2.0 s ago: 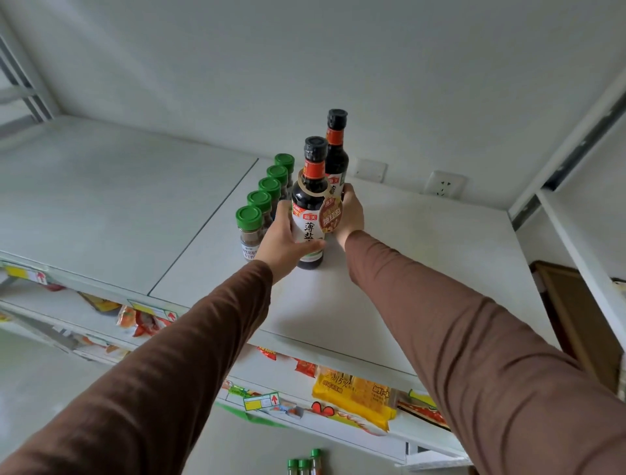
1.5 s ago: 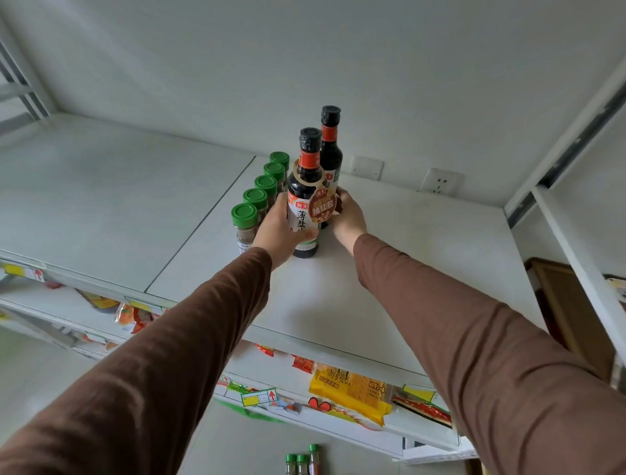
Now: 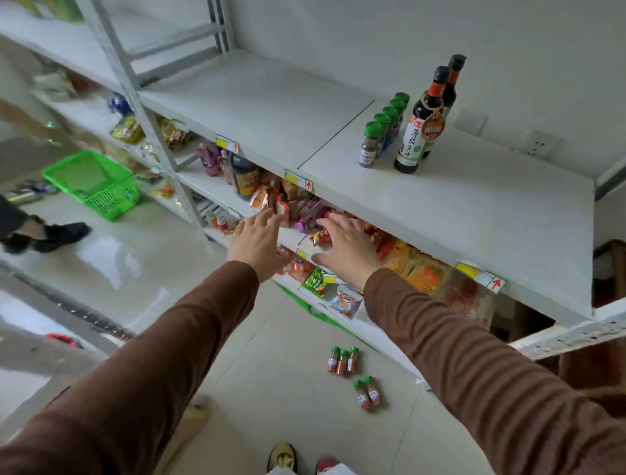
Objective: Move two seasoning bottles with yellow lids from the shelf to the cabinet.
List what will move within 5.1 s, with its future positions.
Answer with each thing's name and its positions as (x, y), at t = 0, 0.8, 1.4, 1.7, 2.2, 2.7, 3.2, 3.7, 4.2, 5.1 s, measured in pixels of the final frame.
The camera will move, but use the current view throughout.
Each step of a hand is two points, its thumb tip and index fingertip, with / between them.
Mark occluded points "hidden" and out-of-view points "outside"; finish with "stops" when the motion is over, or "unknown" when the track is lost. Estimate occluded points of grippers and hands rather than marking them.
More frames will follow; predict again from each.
yellow-capped dark seasoning bottle: hidden outside outside outside outside outside outside (229, 351) (428, 207) (477, 133)
yellow-capped dark seasoning bottle: hidden outside outside outside outside outside outside (144, 367) (363, 213) (452, 145)
left hand: (291, 256)/(280, 212) outside outside outside outside outside outside (172, 385)/(166, 342) (366, 239)/(363, 210) (450, 166)/(448, 142)
right hand: (314, 255)/(321, 220) outside outside outside outside outside outside (208, 373)/(243, 338) (400, 225)/(421, 214) (454, 147)/(467, 147)

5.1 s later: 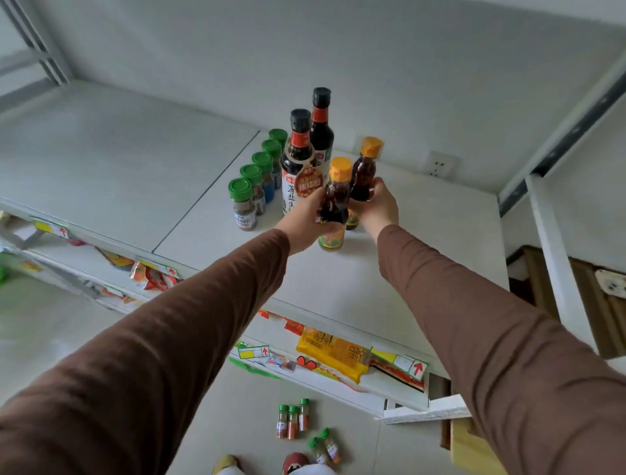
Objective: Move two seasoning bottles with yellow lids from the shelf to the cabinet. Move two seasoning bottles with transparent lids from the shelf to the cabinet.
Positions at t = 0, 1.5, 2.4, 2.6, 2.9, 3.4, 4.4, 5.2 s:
yellow-capped dark seasoning bottle: (362, 181) (355, 166) stops
yellow-capped dark seasoning bottle: (335, 204) (342, 191) stops
left hand: (339, 227)/(332, 195) (343, 210)/(336, 191) (316, 258)/(301, 233) (272, 301)/(260, 266) (142, 440)/(118, 378) outside unknown
right hand: (343, 197)/(359, 192) (350, 209)/(354, 188) (351, 248)/(367, 225) (324, 286)/(337, 259) (199, 415)/(214, 353) outside unknown

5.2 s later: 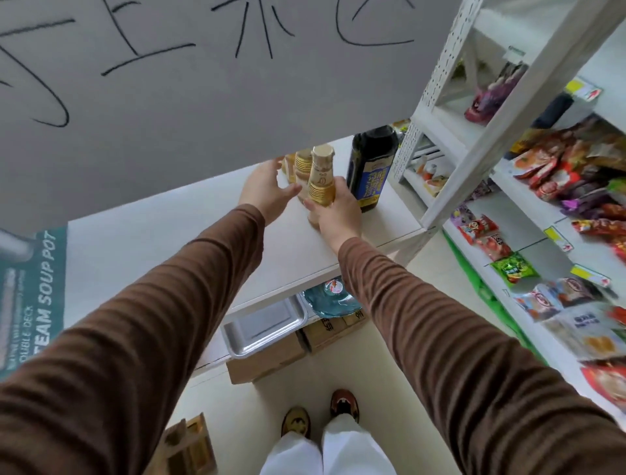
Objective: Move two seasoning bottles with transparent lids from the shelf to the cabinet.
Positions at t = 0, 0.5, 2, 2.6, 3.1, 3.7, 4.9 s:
clear-capped golden seasoning bottle: (321, 186) (347, 210) outside outside outside outside outside
clear-capped golden seasoning bottle: (303, 170) (307, 171) outside outside outside outside outside
left hand: (300, 184)/(283, 161) (326, 162)/(311, 159) outside outside outside outside outside
right hand: (303, 200)/(321, 189) (328, 228)/(345, 215) outside outside outside outside outside

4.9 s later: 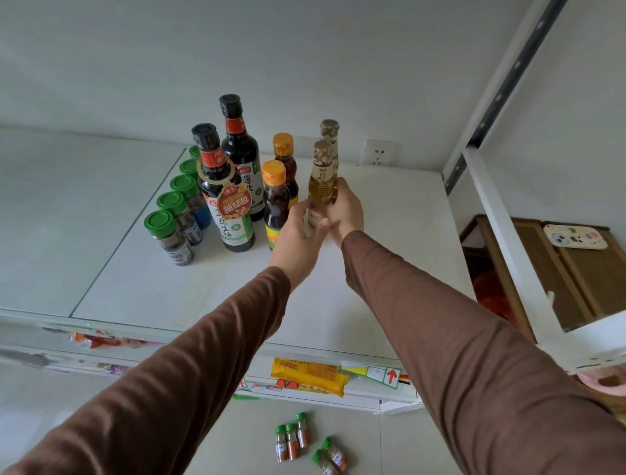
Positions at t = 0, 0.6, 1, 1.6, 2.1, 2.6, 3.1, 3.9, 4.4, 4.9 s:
clear-capped golden seasoning bottle: (321, 184) (324, 181) (327, 180) (326, 172) stops
left hand: (325, 218)/(313, 204) (323, 222)/(306, 209) (325, 224)/(306, 213) (307, 285)/(290, 255) outside unknown
right hand: (308, 198)/(322, 193) (310, 196)/(330, 186) (313, 194)/(335, 185) (325, 278)/(338, 253) outside/(204, 452) unknown

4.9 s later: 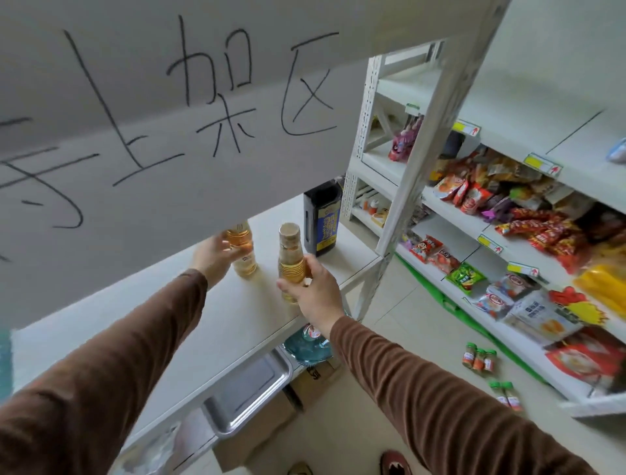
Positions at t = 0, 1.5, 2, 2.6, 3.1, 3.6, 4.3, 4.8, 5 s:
clear-capped golden seasoning bottle: (291, 262) outside outside outside outside outside outside outside outside
clear-capped golden seasoning bottle: (242, 249) outside outside outside outside outside stops
left hand: (254, 246)/(247, 235) outside outside outside outside outside outside stops
right hand: (277, 282)/(290, 269) outside outside outside outside outside outside outside outside

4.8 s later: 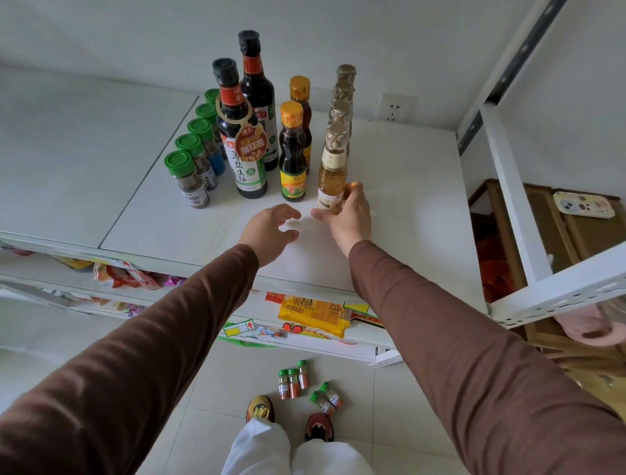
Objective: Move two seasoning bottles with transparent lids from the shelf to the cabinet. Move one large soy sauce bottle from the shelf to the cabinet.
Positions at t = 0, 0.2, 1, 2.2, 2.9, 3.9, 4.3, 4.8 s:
left hand: (295, 233)/(298, 217) (292, 233)/(296, 218) (301, 232)/(299, 214) (275, 260)/(264, 233) outside unknown
right hand: (313, 211)/(341, 194) (323, 216)/(342, 193) (319, 213)/(339, 193) (304, 259)/(321, 239) outside unknown

